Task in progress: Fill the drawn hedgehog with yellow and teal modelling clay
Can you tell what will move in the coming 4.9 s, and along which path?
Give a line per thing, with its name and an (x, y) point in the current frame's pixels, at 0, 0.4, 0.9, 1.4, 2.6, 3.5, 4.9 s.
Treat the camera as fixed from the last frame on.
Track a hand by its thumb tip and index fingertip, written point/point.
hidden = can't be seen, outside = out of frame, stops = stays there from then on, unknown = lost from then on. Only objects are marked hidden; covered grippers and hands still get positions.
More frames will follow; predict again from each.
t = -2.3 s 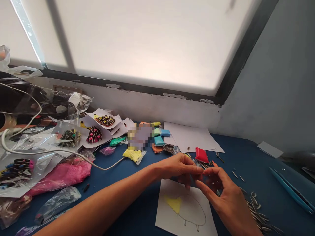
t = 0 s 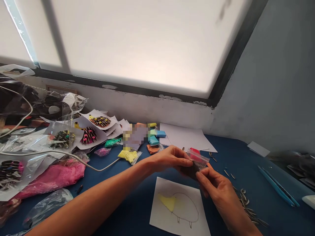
bag of dark clay: (192, 167) (189, 168) (167, 161) (162, 162) stops
paper with hedgehog drawing: (179, 208) (179, 208) (179, 208) (179, 208) (181, 211) (176, 199) (185, 210)
left hand: (197, 164)/(192, 167) (199, 161)/(194, 165) (174, 150)/(172, 154) (184, 155)/(184, 158) (174, 180)/(174, 181) (187, 172)/(186, 171) (152, 145)/(155, 146)
right hand: (194, 170)/(201, 188) (189, 176)/(193, 185) (190, 173)/(188, 172) (189, 178)/(191, 178) (197, 186)/(200, 195) (187, 176)/(185, 173) (191, 174)/(190, 174)

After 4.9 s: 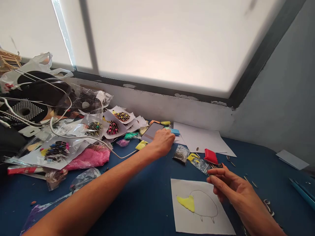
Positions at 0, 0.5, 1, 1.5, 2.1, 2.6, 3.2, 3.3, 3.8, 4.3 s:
bag of dark clay: (181, 154) (181, 154) (195, 155) (212, 163) (217, 166) (220, 172) (218, 171) (219, 171) (213, 171) (216, 169)
left hand: (167, 142)/(169, 143) (163, 147)/(166, 146) (192, 161)/(195, 147) (203, 169)/(214, 162) (210, 172)/(213, 165) (219, 171)/(206, 176) (207, 174)/(201, 176) (208, 172)/(201, 174) (208, 164)/(201, 170) (210, 168)/(203, 174)
right hand: (208, 173)/(205, 174) (209, 172)/(211, 180) (215, 169)/(214, 176) (219, 167)/(217, 176) (219, 168)/(218, 177) (213, 170)/(213, 177) (214, 171)/(214, 179) (214, 170)/(213, 177) (216, 171)/(212, 170) (211, 174)/(204, 174)

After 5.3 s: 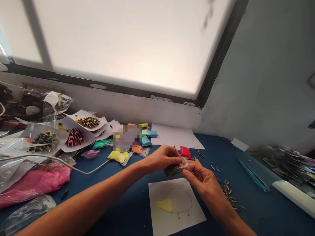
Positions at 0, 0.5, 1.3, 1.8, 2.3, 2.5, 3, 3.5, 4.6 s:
bag of dark clay: (175, 168) (178, 160) (178, 160) (176, 160) (155, 156) (155, 156) (155, 156) (155, 156) hidden
bag of orange clay: (139, 150) (139, 150) (139, 150) (139, 150) (139, 150) (139, 150) (144, 152) (166, 149) (179, 166)
left hand: (189, 160)/(181, 163) (185, 166)/(183, 153) (184, 172)/(181, 165) (183, 166)/(179, 160) (156, 144)/(162, 140) (143, 149)/(148, 148) (140, 153)/(144, 152) (174, 145)/(174, 145) (182, 164)/(179, 164)
right hand: (182, 168)/(181, 175) (183, 166)/(182, 172) (182, 167)/(183, 164) (183, 166)/(182, 171) (180, 171)/(180, 173) (179, 173)/(179, 177) (179, 174)/(178, 179) (181, 168)/(180, 171) (185, 165)/(186, 175)

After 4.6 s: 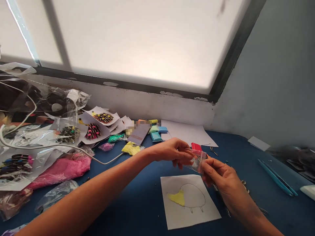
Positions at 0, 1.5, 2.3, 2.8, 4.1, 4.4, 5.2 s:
bag of orange clay: (195, 161) (191, 164) (195, 167) (187, 159) hidden hidden (155, 151)
tiny piece of clay: hidden hidden hidden (204, 160) (202, 161) (200, 167) (212, 164)
left hand: (196, 160)/(192, 160) (202, 160)/(194, 164) (200, 166)/(193, 158) (188, 154)/(188, 152) (204, 158)/(194, 159) (201, 157)/(193, 158) (201, 157)/(184, 166)
right hand: (199, 161)/(200, 172) (198, 165)/(195, 161) (195, 165)/(198, 168) (205, 157)/(201, 157) (202, 161)/(203, 159) (201, 165)/(199, 169) (212, 164)/(209, 166)

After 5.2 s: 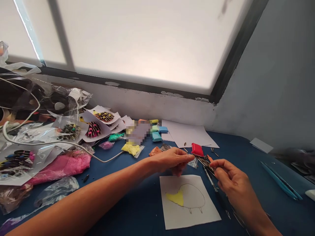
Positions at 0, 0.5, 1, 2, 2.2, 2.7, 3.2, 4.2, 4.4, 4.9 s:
tiny piece of clay: (212, 165) (208, 166) (208, 164) (208, 168) (209, 167) (212, 168) (210, 165) (207, 166) (200, 167) (199, 170)
left hand: (200, 157)/(183, 166) (195, 166)/(197, 164) (197, 162)/(194, 163) (199, 157)/(189, 162) (199, 157)/(189, 161) (198, 165)/(196, 162) (200, 158)/(192, 163) (202, 159)/(196, 168) (204, 163)/(198, 173) (192, 171)/(187, 174)
right hand: (211, 166)/(208, 168) (209, 164)/(207, 165) (209, 164)/(207, 162) (205, 168)/(208, 162) (207, 169)/(208, 164) (215, 169)/(210, 168) (209, 165)/(208, 163) (209, 168)/(204, 167) (199, 171)/(199, 168) (198, 172)/(199, 175)

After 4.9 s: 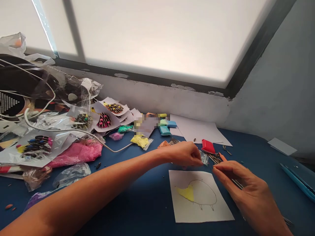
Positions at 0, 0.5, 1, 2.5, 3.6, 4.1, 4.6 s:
tiny piece of clay: (214, 167) (202, 177) (187, 189) (177, 186) stops
left hand: (206, 168)/(199, 170) (186, 176)/(184, 171) (185, 176)/(184, 170) (185, 179)/(183, 171) stops
right hand: (213, 169)/(213, 172) (202, 179)/(202, 183) (188, 191)/(185, 193) (181, 188)/(178, 187) (179, 186)/(177, 178) (182, 188)/(176, 183) (188, 194)/(175, 183)

